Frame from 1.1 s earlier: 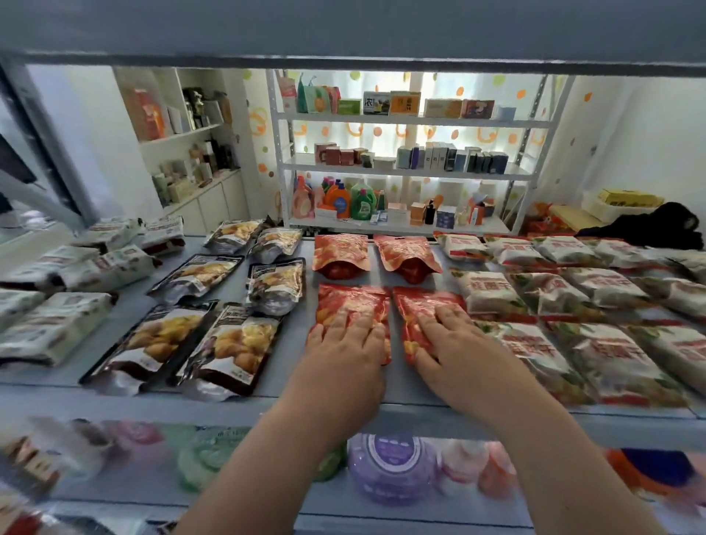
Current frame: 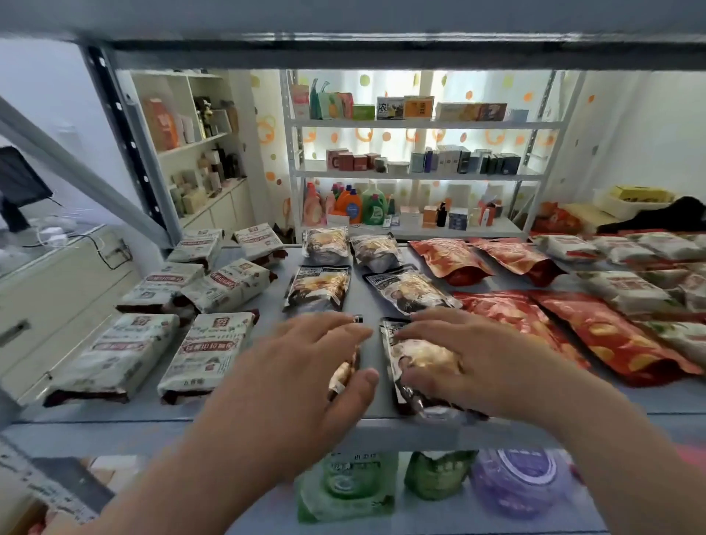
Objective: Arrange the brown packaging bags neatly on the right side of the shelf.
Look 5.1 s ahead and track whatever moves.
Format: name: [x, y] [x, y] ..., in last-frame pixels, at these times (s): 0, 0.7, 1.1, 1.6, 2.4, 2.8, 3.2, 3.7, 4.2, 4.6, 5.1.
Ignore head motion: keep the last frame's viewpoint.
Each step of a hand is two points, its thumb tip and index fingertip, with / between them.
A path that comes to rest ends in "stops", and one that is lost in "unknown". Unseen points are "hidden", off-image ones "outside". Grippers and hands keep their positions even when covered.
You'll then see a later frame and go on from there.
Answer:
dark chestnut pouch: [410, 291] [410, 291] [410, 291] [410, 291] [387, 293] [395, 290] stops
white and brown snack packet: [207, 353] [207, 353] [207, 353] [207, 353] [207, 353] [207, 353] [207, 353] [207, 353] [200, 356] [235, 356] [250, 357]
left hand: [374, 370]/[370, 326] [339, 254]/[341, 245] [337, 256]/[341, 243] [339, 264]/[343, 242] [357, 316]/[358, 285] [373, 390]/[360, 333] [361, 392]/[343, 353] [358, 388]/[328, 346] [127, 376]/[145, 337] [118, 371]/[135, 333] [173, 294]/[180, 293]
right hand: [399, 379]/[384, 331] [386, 257]/[370, 244] [386, 251]/[369, 239] [389, 267]/[379, 253] [381, 293]/[386, 270] [385, 380]/[397, 337] [387, 387]/[397, 338] [395, 389]/[390, 338] [158, 419]/[166, 335] [155, 407]/[174, 341] [190, 302]/[193, 285]

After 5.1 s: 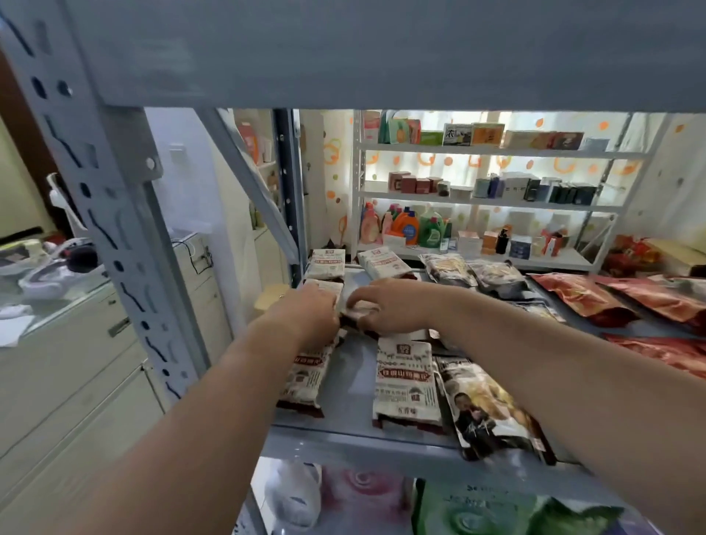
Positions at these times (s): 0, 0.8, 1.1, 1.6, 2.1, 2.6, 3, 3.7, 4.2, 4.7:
white and brown snack packet: [406, 381] [420, 390] [397, 385] [396, 388] [381, 386] [381, 386] [381, 386] [387, 389] [392, 382] [392, 382]
white and brown snack packet: [375, 317] [384, 309] [384, 309] [391, 312] [393, 312] [393, 312] [393, 312] [388, 306] stops
white and brown snack packet: [325, 265] [325, 265] [325, 265] [325, 265] [325, 265] [335, 260] [344, 258] [330, 264] stops
left hand: [332, 311]/[330, 310] [447, 412]/[457, 370] [434, 405]/[435, 357] [427, 404]/[426, 357] [360, 297]/[370, 275] [339, 280]/[344, 264] [353, 275]/[345, 267] [400, 401]/[414, 355] [360, 382]/[347, 323] [391, 395]/[377, 340]
right hand: [354, 321]/[345, 304] [391, 272]/[375, 266] [371, 265]/[371, 257] [384, 320]/[364, 293] [373, 277]/[357, 264] [385, 277]/[375, 274] [401, 272]/[368, 268] [380, 315]/[370, 294] [368, 369]/[367, 327] [416, 388]/[412, 335]

